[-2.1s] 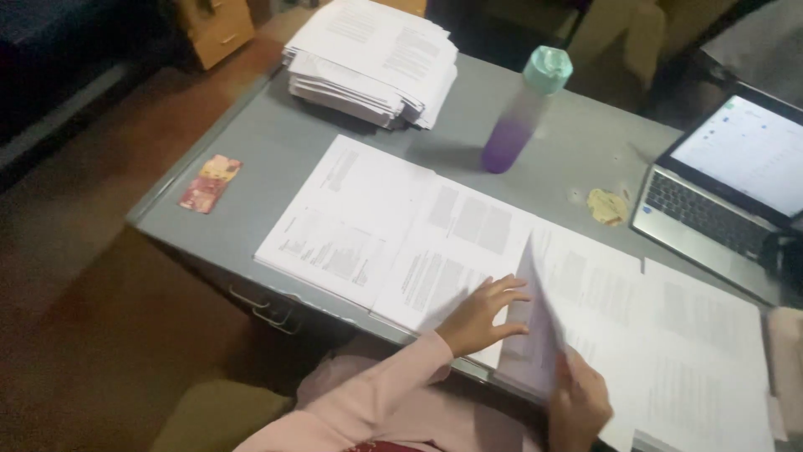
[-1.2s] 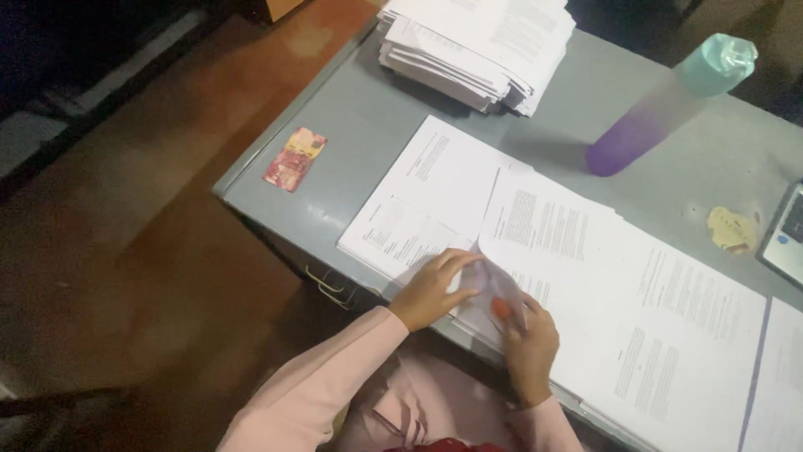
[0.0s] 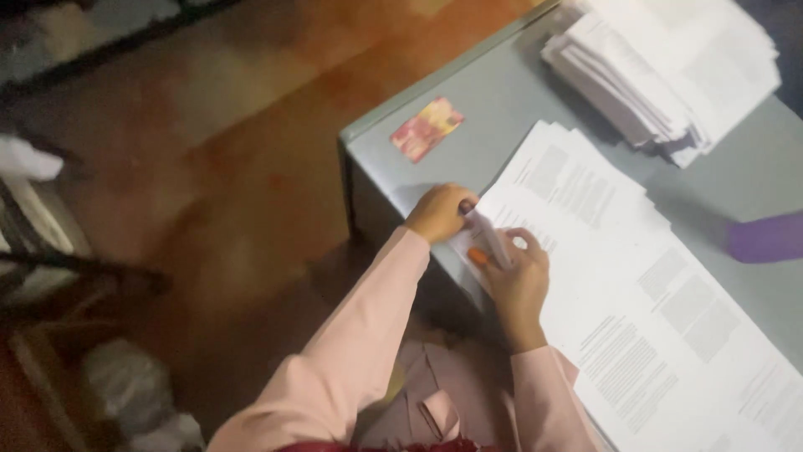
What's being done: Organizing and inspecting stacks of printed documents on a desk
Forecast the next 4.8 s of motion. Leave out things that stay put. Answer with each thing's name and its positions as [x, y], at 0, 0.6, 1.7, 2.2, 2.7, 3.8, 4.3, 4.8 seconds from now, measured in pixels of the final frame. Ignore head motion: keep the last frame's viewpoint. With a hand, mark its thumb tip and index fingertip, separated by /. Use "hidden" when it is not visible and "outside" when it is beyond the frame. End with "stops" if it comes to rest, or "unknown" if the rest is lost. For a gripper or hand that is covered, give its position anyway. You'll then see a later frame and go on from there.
set of printed white sheets: [558, 226] [609, 239] outside outside [670, 434] [677, 24] [658, 26] [649, 29]
left hand: [472, 224]/[474, 215] [555, 318]/[571, 274] [639, 427]/[647, 394] [670, 440]/[668, 420] [638, 399]/[658, 389] [628, 78]/[605, 66] [611, 76]/[600, 65] outside/[793, 373]
right hand: [469, 254]/[491, 249] [618, 284]/[581, 267] outside outside [662, 446]/[666, 448] [653, 424]/[679, 422] unknown

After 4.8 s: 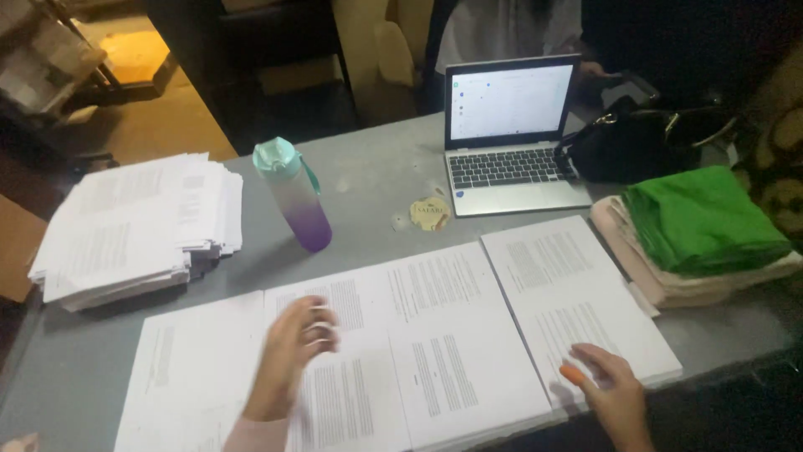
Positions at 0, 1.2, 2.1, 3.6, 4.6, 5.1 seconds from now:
set of printed white sheets: [572, 301] [573, 303] [439, 351] [307, 385] [297, 380] [155, 402]
left hand: [309, 305]/[324, 306] [553, 356]/[542, 350] [386, 418]/[396, 403] outside/[266, 448] outside/[164, 446] outside
right hand: [564, 374]/[573, 350] [556, 385]/[563, 362] [431, 436]/[416, 415] outside [298, 438]/[301, 445] outside

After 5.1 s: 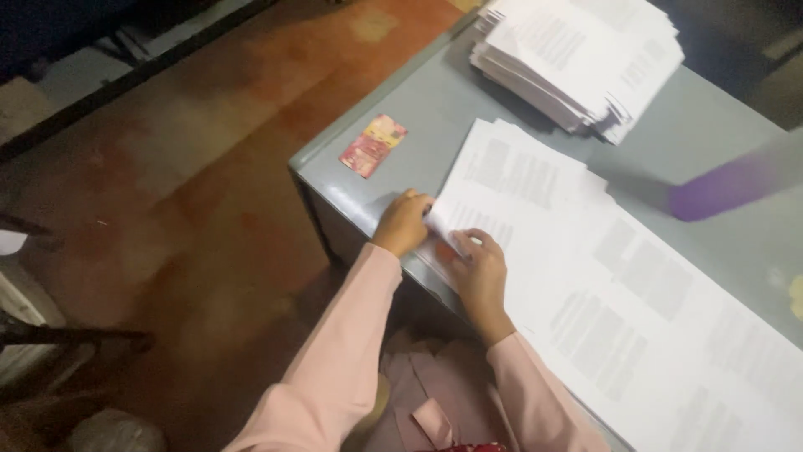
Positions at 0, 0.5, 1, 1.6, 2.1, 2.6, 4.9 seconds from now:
set of printed white sheets: [514, 207] [526, 203] [631, 263] outside outside [679, 429] [574, 31]
left hand: [439, 228]/[436, 207] [442, 196]/[435, 191] [544, 297]/[555, 267] [655, 402]/[675, 389] [633, 401]/[638, 393] [587, 376]/[576, 363] [612, 106]/[582, 124]
right hand: [450, 247]/[454, 234] [461, 234]/[473, 233] [649, 338]/[628, 294] outside outside outside outside

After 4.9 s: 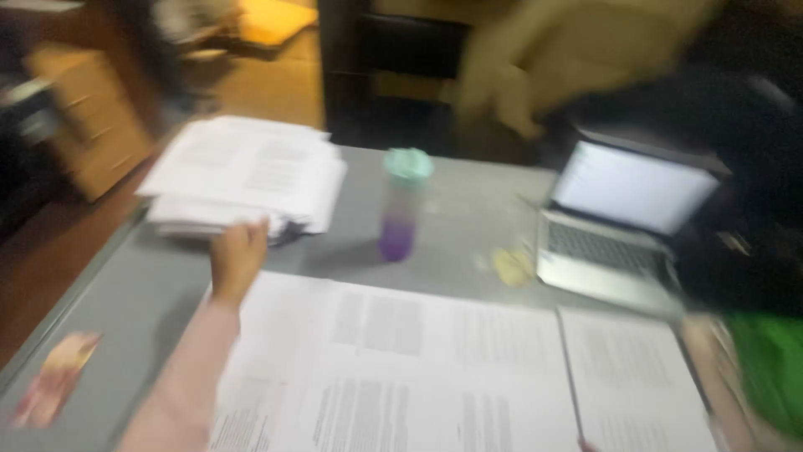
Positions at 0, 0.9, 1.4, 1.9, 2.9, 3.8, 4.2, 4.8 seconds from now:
set of printed white sheets: [634, 383] [635, 423] [616, 421] [518, 404] [405, 368] [380, 357] [377, 359] [253, 338]
left hand: [264, 220]/[258, 242] outside outside/[516, 451] outside outside/[302, 451] outside/[284, 425] outside/[269, 424] [165, 433]/[156, 401]
right hand: [590, 433]/[581, 421] outside outside outside outside outside/[338, 435] outside [165, 448]/[155, 434]

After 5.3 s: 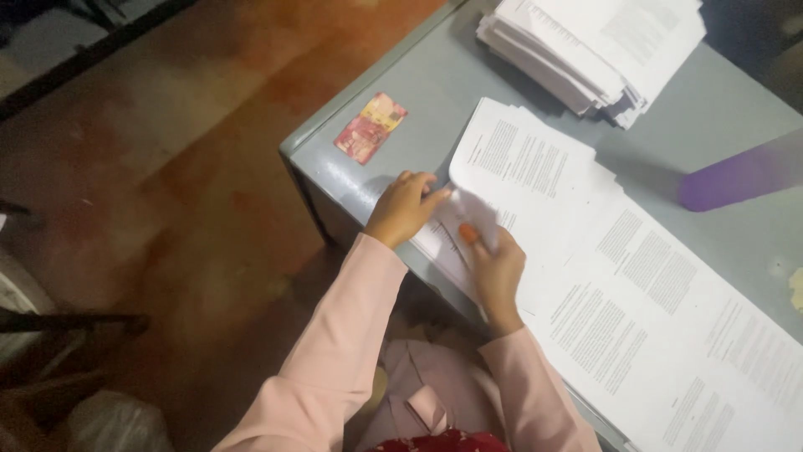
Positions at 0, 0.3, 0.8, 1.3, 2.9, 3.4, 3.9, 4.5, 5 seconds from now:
set of printed white sheets: [521, 188] [598, 218] [695, 429] outside [640, 241] outside [586, 3] stops
left hand: [445, 194]/[432, 184] [547, 344]/[520, 284] [642, 421]/[663, 391] [633, 400]/[619, 364] [531, 236]/[528, 238] [552, 38]/[539, 39] [620, 123]/[597, 143] outside outside
right hand: [465, 232]/[476, 230] [573, 288]/[545, 264] outside outside unknown

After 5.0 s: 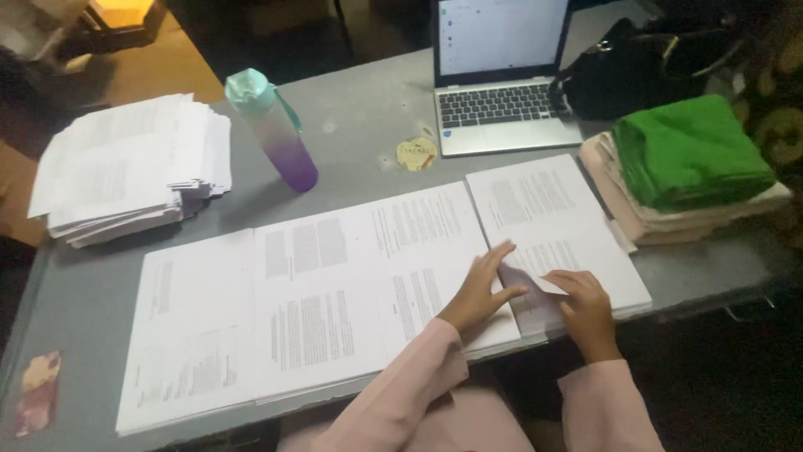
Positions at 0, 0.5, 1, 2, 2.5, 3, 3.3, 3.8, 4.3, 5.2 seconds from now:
set of printed white sheets: [552, 232] [459, 264] [461, 264] [343, 285] [346, 276] [329, 261] [239, 275] [235, 295] [223, 303] [220, 295]
left hand: [521, 287]/[510, 252] [386, 337]/[399, 316] [385, 327]/[388, 305] [244, 379]/[252, 352] [243, 368]/[231, 335] [144, 377]/[133, 350] [149, 398]/[131, 379] [112, 398]/[110, 382] [94, 402]/[99, 385] [125, 423]/[117, 369]
right hand: [555, 297]/[542, 280] [443, 352]/[419, 329] [422, 344]/[418, 329] [276, 380]/[276, 358] [280, 360]/[287, 343] [277, 351]/[248, 334] [163, 388]/[146, 378] [147, 403]/[150, 390] [137, 407]/[147, 394] [154, 346]/[172, 360]

